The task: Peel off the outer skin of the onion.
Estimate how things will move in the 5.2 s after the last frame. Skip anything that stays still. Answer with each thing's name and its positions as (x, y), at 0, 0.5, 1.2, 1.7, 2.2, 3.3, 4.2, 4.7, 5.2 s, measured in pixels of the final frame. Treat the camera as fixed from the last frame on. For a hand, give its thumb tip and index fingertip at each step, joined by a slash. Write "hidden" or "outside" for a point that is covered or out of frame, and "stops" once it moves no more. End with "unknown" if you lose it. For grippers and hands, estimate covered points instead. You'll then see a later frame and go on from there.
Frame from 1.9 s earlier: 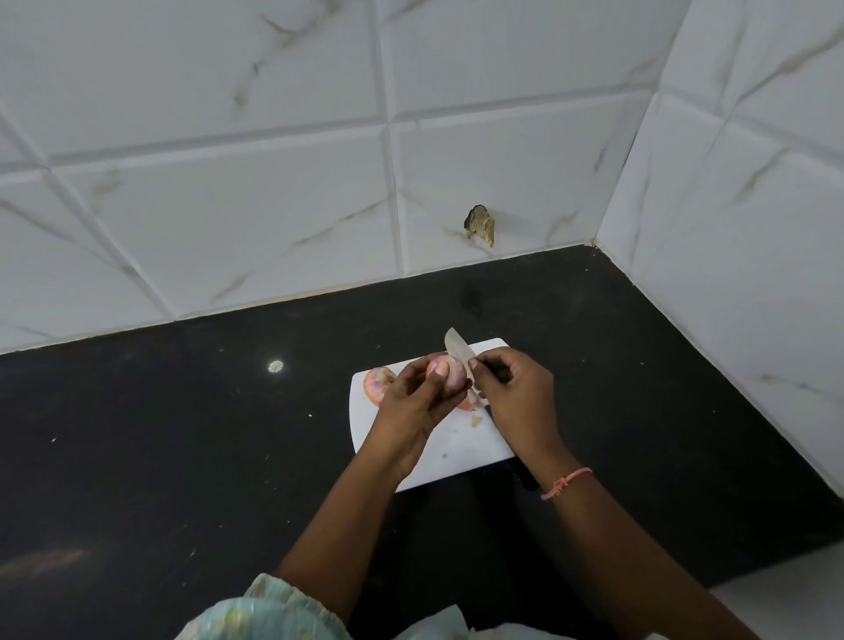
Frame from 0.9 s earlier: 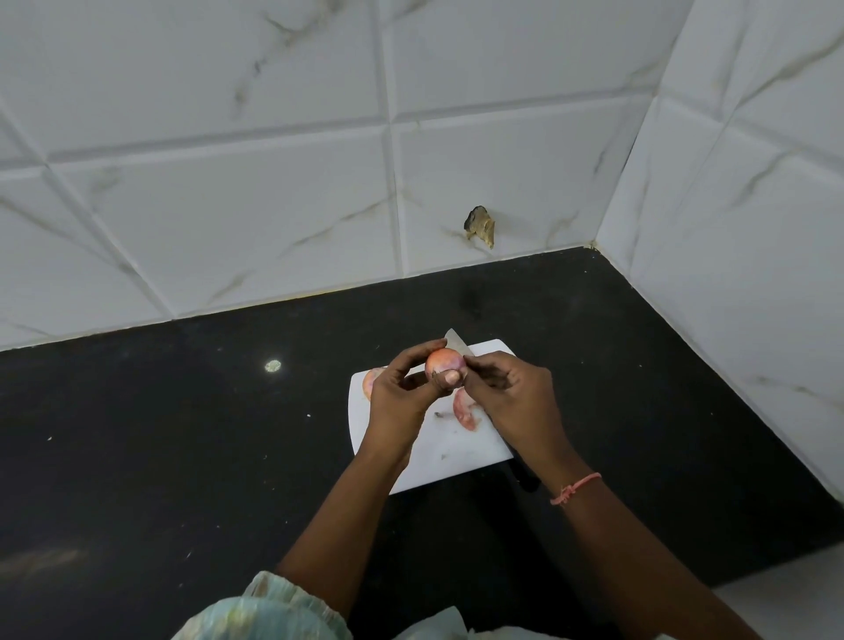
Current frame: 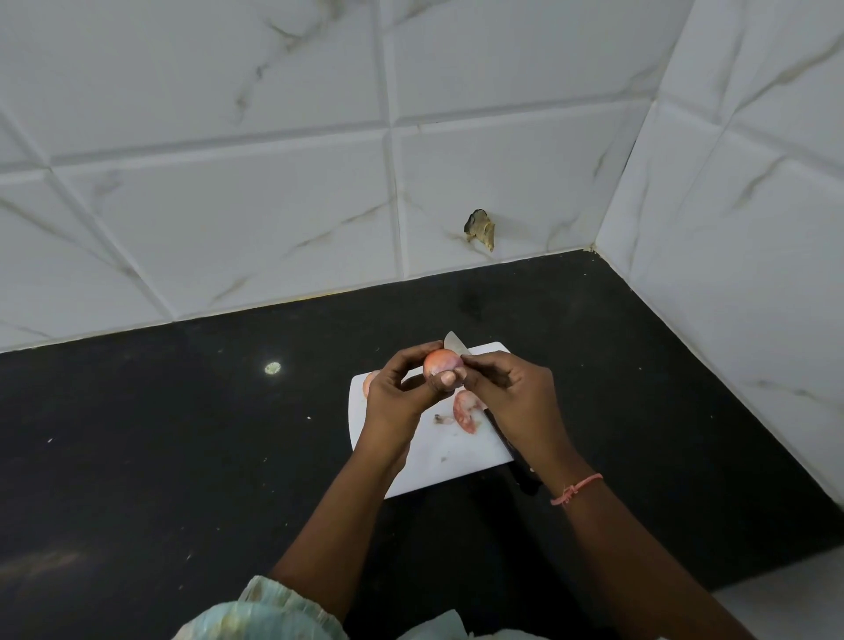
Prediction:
left hand: (455, 377)/(440, 349) (457, 378)/(440, 351) (452, 374)/(434, 348) (452, 377)/(432, 346) (427, 362)/(437, 353) (430, 366)/(443, 364) (444, 356)/(434, 351) (439, 369)/(442, 360) (450, 368)/(435, 348)
right hand: (462, 370)/(463, 355) (459, 371)/(462, 358) (457, 367)/(459, 350) (468, 358)/(464, 353) (472, 350)/(471, 347) (470, 353)/(469, 344) (444, 366)/(444, 344) (472, 352)/(469, 342) (465, 351)/(470, 343)

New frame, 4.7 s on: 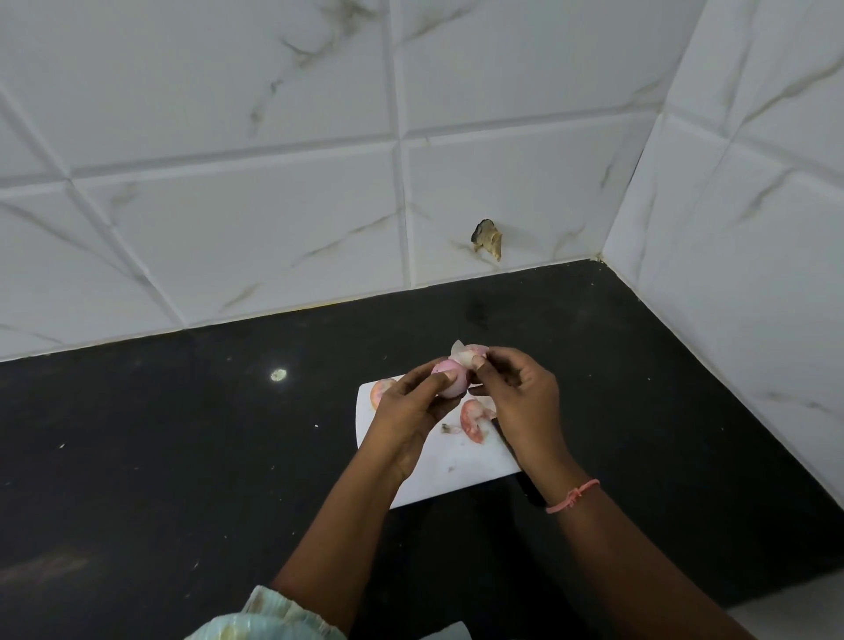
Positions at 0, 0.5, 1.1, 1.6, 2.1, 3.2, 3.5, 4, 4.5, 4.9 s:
left hand: (447, 378)/(450, 369) (458, 378)/(443, 357) (442, 368)/(437, 362) (443, 371)/(447, 367) (451, 376)/(449, 360) (445, 369)/(437, 349) (456, 377)/(448, 356) (464, 382)/(440, 349) (466, 381)/(440, 356) (456, 376)/(435, 356)
right hand: (480, 362)/(477, 351) (473, 361)/(478, 353) (496, 359)/(518, 347) (526, 392)/(507, 371) (461, 374)/(469, 361) (474, 362)/(477, 361) (491, 362)/(491, 356) (461, 363)/(464, 358) (464, 365)/(465, 359) (450, 368)/(457, 354)

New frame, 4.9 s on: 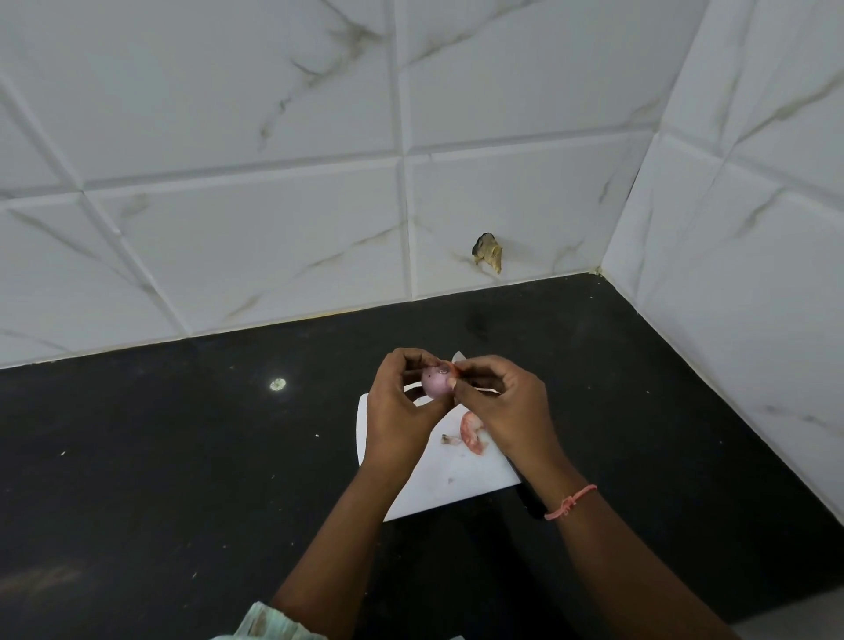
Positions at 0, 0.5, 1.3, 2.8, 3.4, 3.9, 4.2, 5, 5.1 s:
left hand: (457, 387)/(436, 366) (465, 390)/(441, 367) (457, 391)/(435, 370) (446, 391)/(427, 358) (456, 384)/(431, 357) (462, 388)/(433, 358) (459, 385)/(430, 354) stops
right hand: (451, 378)/(458, 365) (463, 376)/(465, 370) (460, 373)/(460, 368) (523, 390)/(508, 385) (490, 365)/(493, 356) (462, 367)/(463, 362) (468, 365)/(462, 364) (449, 369)/(454, 364) (449, 369)/(456, 365)

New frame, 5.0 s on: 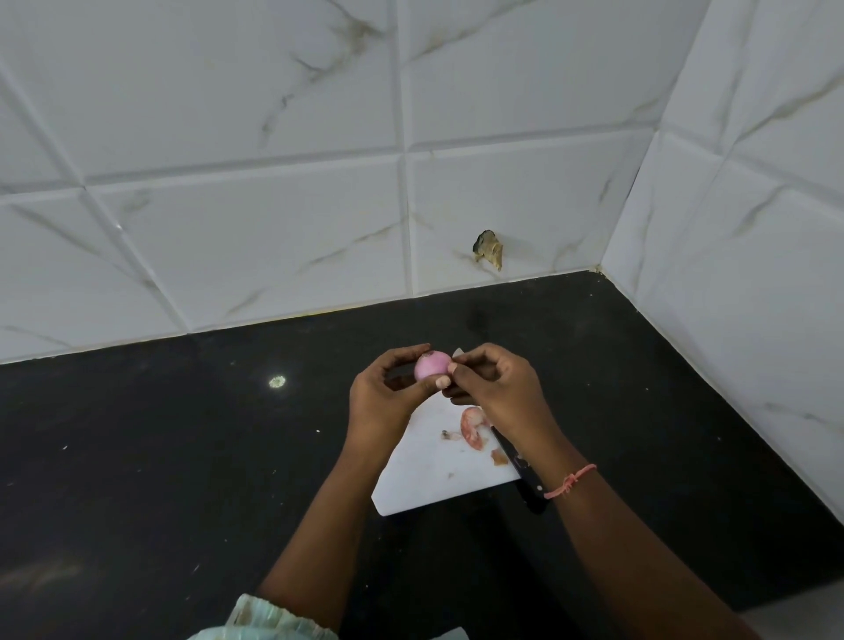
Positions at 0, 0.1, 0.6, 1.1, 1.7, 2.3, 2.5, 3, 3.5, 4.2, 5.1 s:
left hand: (444, 380)/(427, 349) (445, 378)/(429, 347) (453, 382)/(434, 350) (454, 381)/(433, 352) (443, 368)/(430, 345) (416, 354)/(430, 332) (426, 361)/(437, 343) (425, 360)/(440, 347) (422, 360)/(442, 349) (418, 358)/(438, 348) (419, 361)/(424, 346)
right hand: (449, 364)/(455, 359) (450, 365)/(456, 361) (450, 358)/(460, 364) (454, 363)/(460, 362) (444, 368)/(442, 342) (437, 380)/(441, 339) (436, 369)/(443, 343) (440, 369)/(442, 352) (438, 379)/(434, 354) (433, 372)/(433, 364) (442, 370)/(459, 367)

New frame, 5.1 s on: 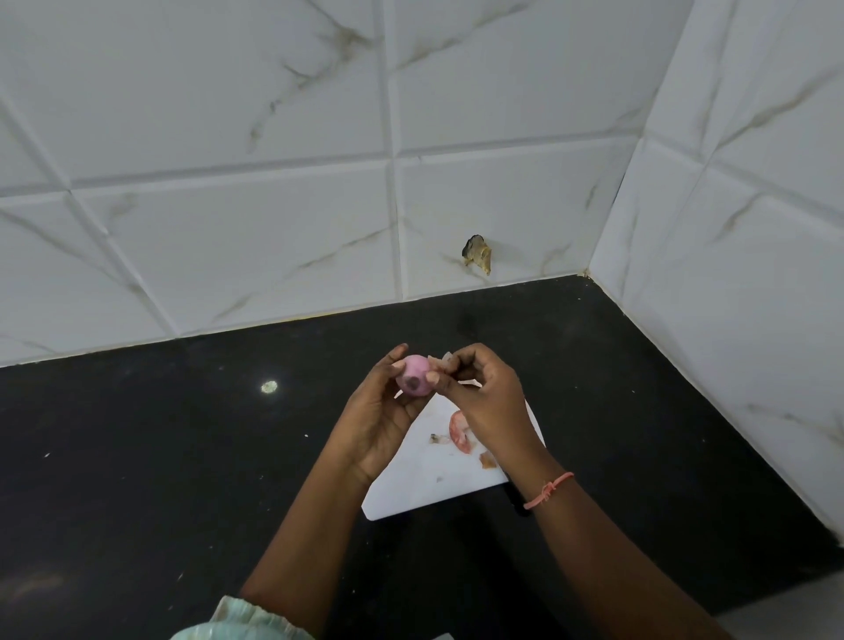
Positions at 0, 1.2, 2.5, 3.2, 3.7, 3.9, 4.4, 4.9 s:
left hand: (406, 364)/(412, 350) (394, 361)/(419, 354) (408, 365)/(415, 348) (387, 349)/(409, 344) (379, 349)/(423, 363) (382, 349)/(419, 362) stops
right hand: (428, 374)/(445, 370) (487, 362)/(480, 352) (430, 367)/(435, 356) (439, 366)/(436, 350) (414, 375)/(424, 348) (422, 369)/(428, 350) (415, 367)/(428, 357) (433, 366)/(431, 356)

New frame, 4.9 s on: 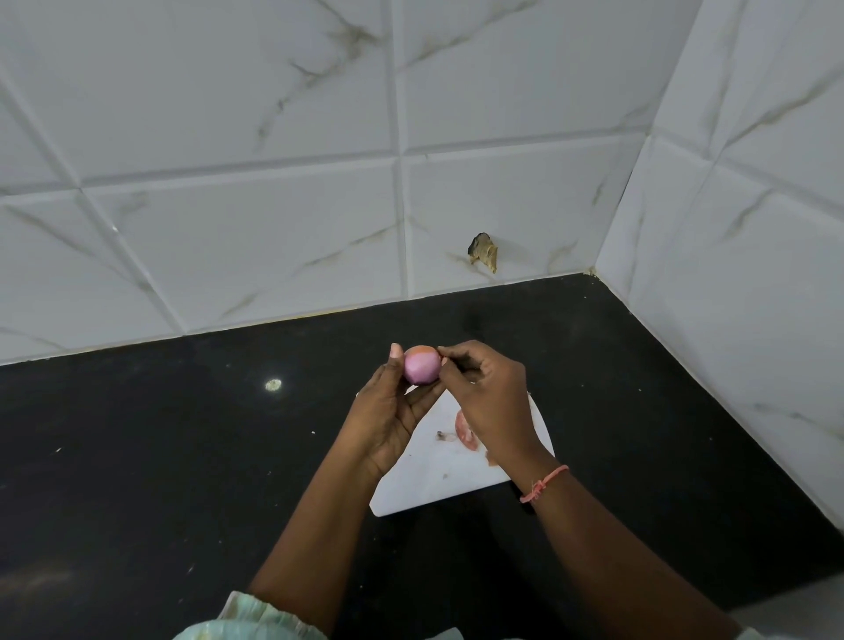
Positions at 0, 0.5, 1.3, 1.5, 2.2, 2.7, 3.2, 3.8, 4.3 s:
small red onion: (422, 366) (420, 363) (423, 372) (426, 374) (422, 375) (418, 373) (427, 373) (424, 378) (425, 393)
left hand: (396, 347)/(423, 359) (424, 357)/(437, 362) (406, 352)/(435, 375) (410, 351)/(443, 367) (408, 350)/(444, 359) (412, 350)/(437, 347) (412, 362)/(442, 368) (403, 362)/(448, 377) (410, 373)/(453, 394)
right hand: (441, 364)/(438, 353) (439, 361)/(438, 357) (490, 378)/(488, 369) (435, 376)/(442, 359) (443, 369)/(444, 363) (438, 368)/(439, 363) (517, 368)/(500, 360) (415, 384)/(420, 354) (461, 383)/(461, 374)

